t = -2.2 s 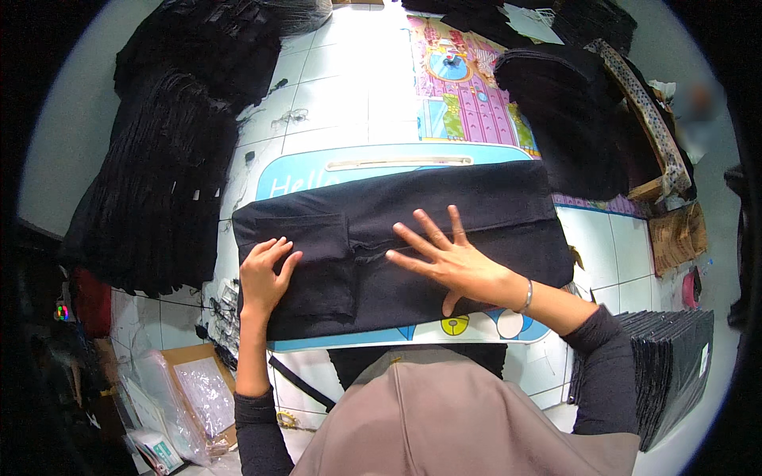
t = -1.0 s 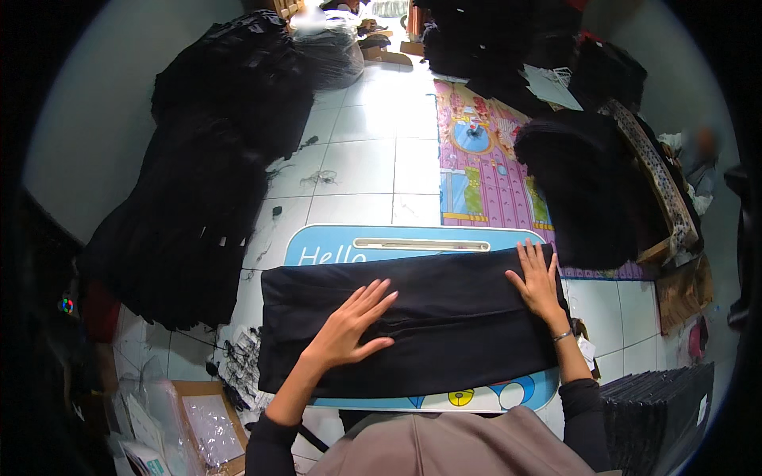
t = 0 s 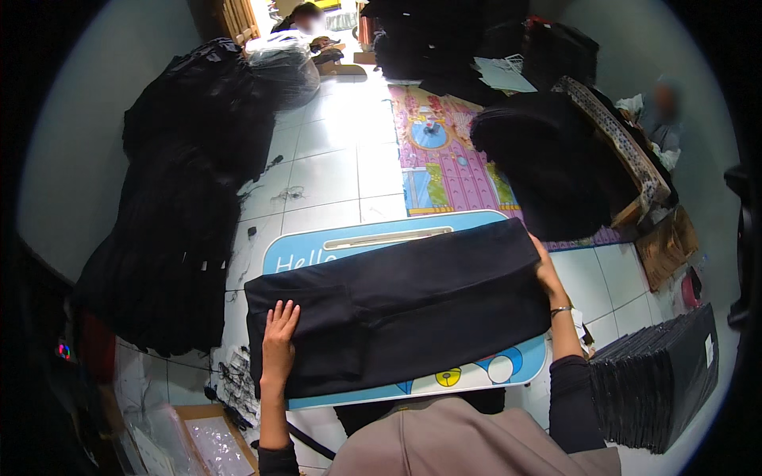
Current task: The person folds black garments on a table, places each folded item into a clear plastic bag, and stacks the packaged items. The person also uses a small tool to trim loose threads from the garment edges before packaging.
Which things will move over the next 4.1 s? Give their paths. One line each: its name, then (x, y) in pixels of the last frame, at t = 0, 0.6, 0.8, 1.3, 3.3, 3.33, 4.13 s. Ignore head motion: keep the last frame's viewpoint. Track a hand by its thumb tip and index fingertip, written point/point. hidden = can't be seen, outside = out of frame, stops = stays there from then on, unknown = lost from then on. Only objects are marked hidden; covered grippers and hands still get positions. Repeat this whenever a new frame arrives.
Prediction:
black T-shirt with white tag: (402, 312) (445, 311) (424, 310) (395, 317) (384, 300) (383, 300) (392, 300)
left hand: (287, 335)/(298, 306) (385, 336)/(371, 301) (381, 327)/(367, 301) (339, 353)/(328, 356) (341, 383)/(332, 373) (340, 384)/(331, 374) (308, 251)/(304, 253)
right hand: (525, 246)/(522, 239) (593, 276)/(581, 258) (512, 256)/(507, 233) (346, 258)/(343, 239) (482, 340)/(472, 329) (483, 343)/(474, 335) (413, 233)/(419, 226)

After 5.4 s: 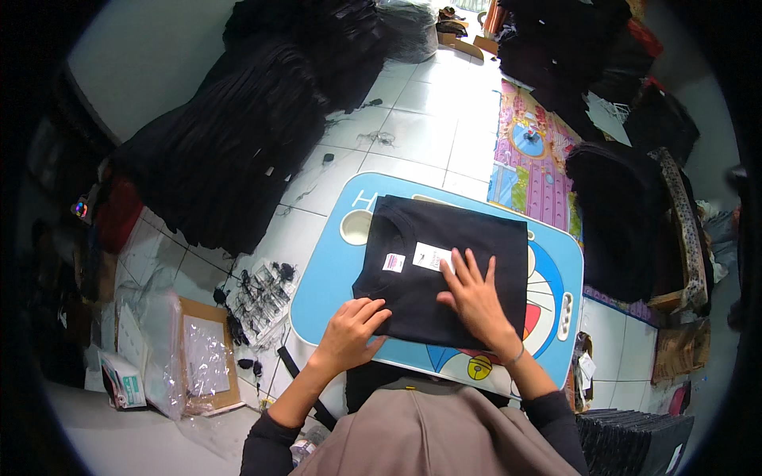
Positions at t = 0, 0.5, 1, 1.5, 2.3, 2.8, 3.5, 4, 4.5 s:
black T-shirt with white tag: (443, 274) (446, 273) (439, 272) (478, 252) (484, 256) (479, 262) (515, 293) (540, 303) (472, 322)
clear plastic bag: hidden hidden hidden (177, 352) (182, 359) (168, 351) (376, 287) (379, 285) (389, 286)
left hand: (381, 338)/(386, 314) (359, 288)/(360, 278) (399, 228)/(374, 237) (185, 274)/(179, 268) (165, 312)/(164, 318) (163, 294)/(169, 295) (421, 371)/(396, 318) (390, 301)/(397, 276) (396, 251)/(408, 249)
right hand: (438, 303)/(444, 267) (520, 329)/(520, 320) (491, 239)/(502, 250) (495, 223)/(504, 238) (505, 233)/(511, 248) (498, 238)/(509, 252) (528, 279)/(531, 275) (549, 307)/(561, 287) (482, 322)/(486, 306)

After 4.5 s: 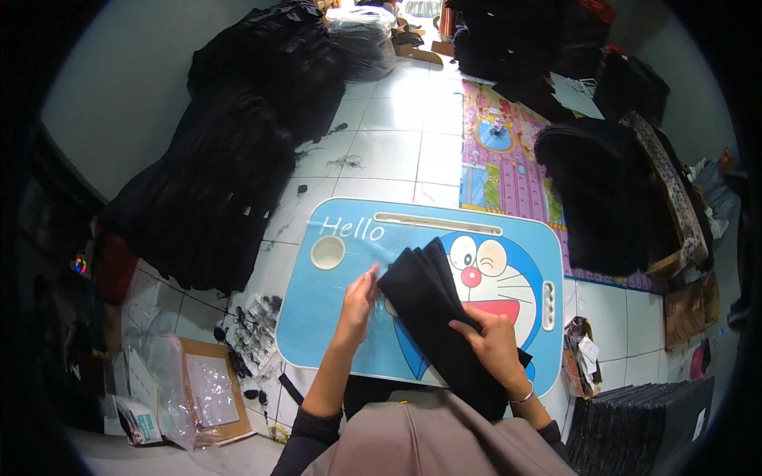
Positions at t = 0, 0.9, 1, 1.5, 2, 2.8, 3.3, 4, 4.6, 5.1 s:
black T-shirt with white tag: (446, 327) (461, 338) (459, 332) (404, 242) (444, 250) (421, 275) (433, 280) (433, 281) (430, 282) (460, 247)
clear plastic bag: (363, 303) (385, 285) (387, 277) (388, 271) (420, 271) (418, 278) (430, 283) (433, 284) (429, 286) (460, 249)
left hand: (366, 270)/(380, 266) (399, 341)/(401, 339) (406, 336)/(408, 342) (373, 345)/(377, 350) (429, 346)/(431, 337) (388, 339)/(381, 332) (381, 324)/(379, 338) (368, 234)/(361, 221) (362, 250)/(340, 226) (335, 293)/(319, 273)
right hand: (456, 325)/(459, 310) (522, 390)/(521, 387) (514, 383)/(511, 381) (454, 283)/(450, 282) (470, 318)/(491, 298) (370, 261)/(354, 240) (367, 249)/(352, 225) (431, 235)/(433, 215) (458, 366)/(452, 345) (489, 200)/(499, 201)

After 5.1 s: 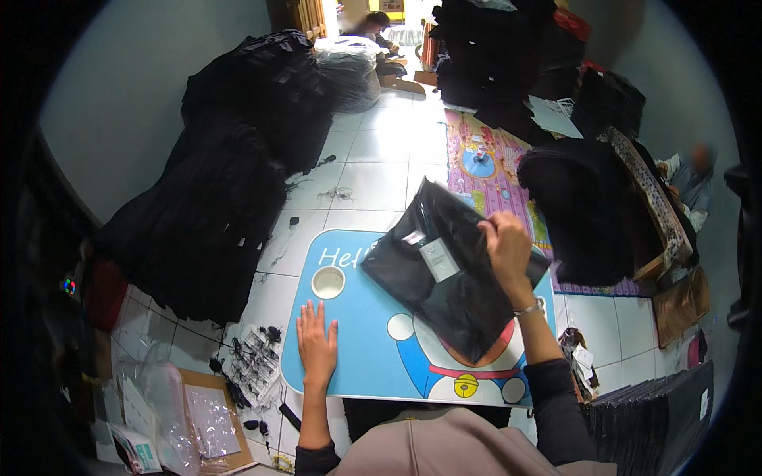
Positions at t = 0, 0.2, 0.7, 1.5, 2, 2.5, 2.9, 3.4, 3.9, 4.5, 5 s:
black T-shirt with white tag: (455, 271) (451, 202) (442, 313) (421, 326) (431, 308) (448, 247) (430, 309) (428, 316) (427, 297) (430, 285) (431, 285)
clear plastic bag: (455, 274) (451, 202) (442, 315) (420, 330) (431, 312) (448, 239) (430, 313) (428, 319) (427, 302) (431, 291) (431, 291)
left hand: (335, 322)/(318, 302) (337, 322)/(322, 302) (436, 407)/(450, 384) (336, 376)/(338, 375) (329, 311)/(330, 304) (317, 190)/(324, 187) (382, 320)/(381, 295) (422, 265)/(409, 243) (401, 321)/(387, 292) (375, 366)/(360, 348) (378, 380)/(376, 357)
right hand: (480, 226)/(489, 226) (491, 240)/(497, 239) (481, 324)/(501, 289) (491, 353)/(488, 339) (525, 306)/(526, 296) (565, 214)/(562, 214) (487, 298)/(482, 296) (429, 280)/(435, 251) (453, 314)/(466, 285) (384, 362)/(384, 350) (407, 382)/(411, 374)

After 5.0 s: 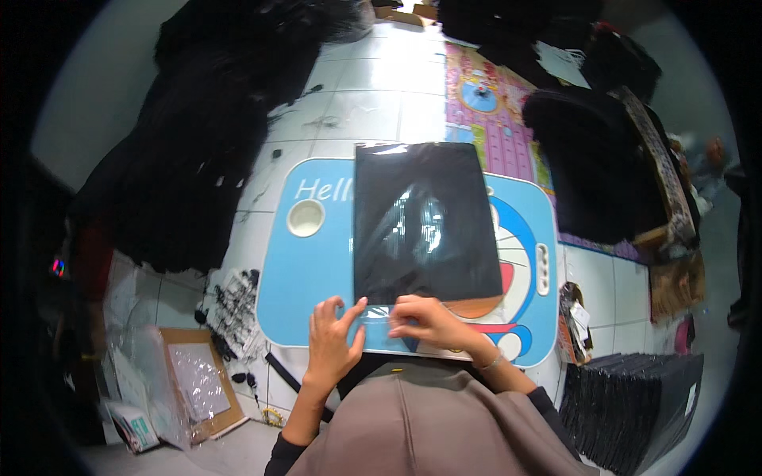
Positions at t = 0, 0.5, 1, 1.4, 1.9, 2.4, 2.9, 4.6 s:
black T-shirt with white tag: (425, 221) (425, 224) (423, 222) (422, 221) (423, 224) (468, 194) (441, 242) (676, 402)
clear plastic bag: (425, 228) (424, 230) (423, 225) (422, 224) (423, 226) (468, 194) (441, 242) (676, 402)
left hand: (365, 328)/(362, 303) (358, 313)/(356, 308) (359, 302)/(351, 300) (357, 290)/(351, 293) (349, 308)/(348, 292) (302, 296)/(282, 279) (415, 296)/(395, 260) (344, 270)/(331, 249)
right hand: (397, 332)/(401, 323) (578, 300)/(578, 292) (444, 304)/(455, 297) (467, 305)/(480, 298) (501, 301)/(501, 290) (484, 158)/(473, 123) (412, 279)/(421, 246) (684, 386)/(683, 399)

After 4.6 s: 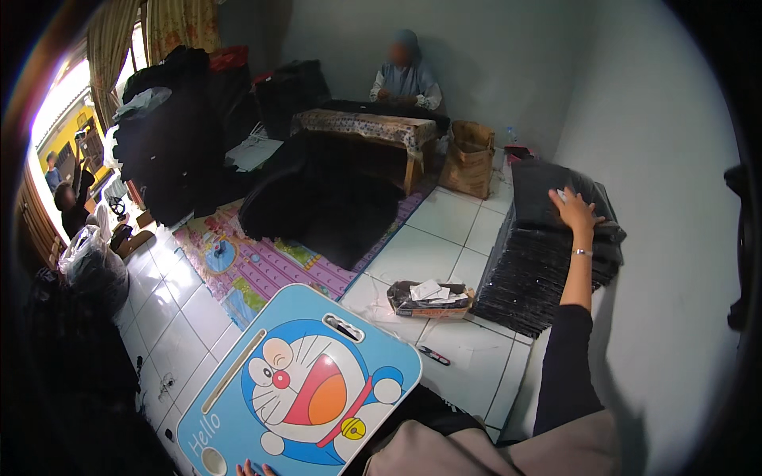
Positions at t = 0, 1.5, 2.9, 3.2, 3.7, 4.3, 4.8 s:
right hand: (548, 191)/(565, 188) (543, 195)/(556, 185) (283, 401)/(268, 391) (281, 407)/(269, 396) (280, 411)/(267, 400) (280, 413)/(266, 401) (267, 422)/(253, 409)

